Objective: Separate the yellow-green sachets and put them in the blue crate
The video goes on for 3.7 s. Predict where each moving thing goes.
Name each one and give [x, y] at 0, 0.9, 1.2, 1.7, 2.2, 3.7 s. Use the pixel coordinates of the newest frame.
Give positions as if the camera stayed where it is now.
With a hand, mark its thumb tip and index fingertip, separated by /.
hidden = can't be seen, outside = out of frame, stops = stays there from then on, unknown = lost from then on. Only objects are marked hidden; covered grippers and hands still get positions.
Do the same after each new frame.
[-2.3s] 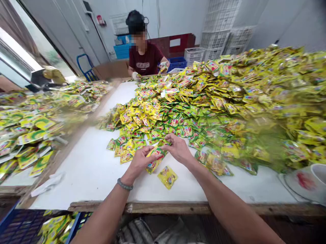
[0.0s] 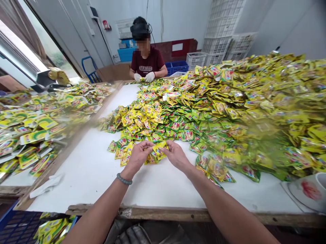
small yellow sachet: [159, 150] [175, 137] [174, 138] [180, 131] [167, 143] [167, 146]
yellow sachet pack with white flap: [172, 96] [172, 96] [175, 92] [162, 115] [148, 154] [159, 159]
left hand: [156, 147]/[155, 147] [173, 115]/[170, 116] [175, 96]/[172, 90] [158, 107]/[165, 106] [150, 139]/[154, 142] [169, 160]/[165, 155]
right hand: [159, 146]/[161, 149] [173, 134]/[174, 137] [172, 138]/[172, 140] [179, 128]/[178, 133] [164, 141]/[164, 143] [167, 142]/[169, 146]

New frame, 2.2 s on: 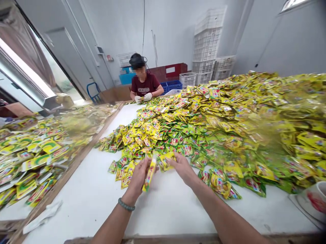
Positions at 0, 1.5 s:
yellow sachet pack with white flap: [150, 174] [161, 178]
left hand: [151, 157]/[155, 160] [170, 178]/[166, 173]

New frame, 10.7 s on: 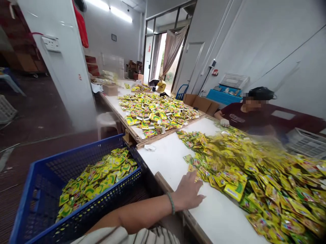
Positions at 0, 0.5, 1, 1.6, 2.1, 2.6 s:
left hand: [207, 197]/[202, 182] [201, 205]/[191, 186] [200, 203]/[188, 187] [195, 197]/[187, 186] [196, 197]/[187, 184] [197, 195]/[188, 170]

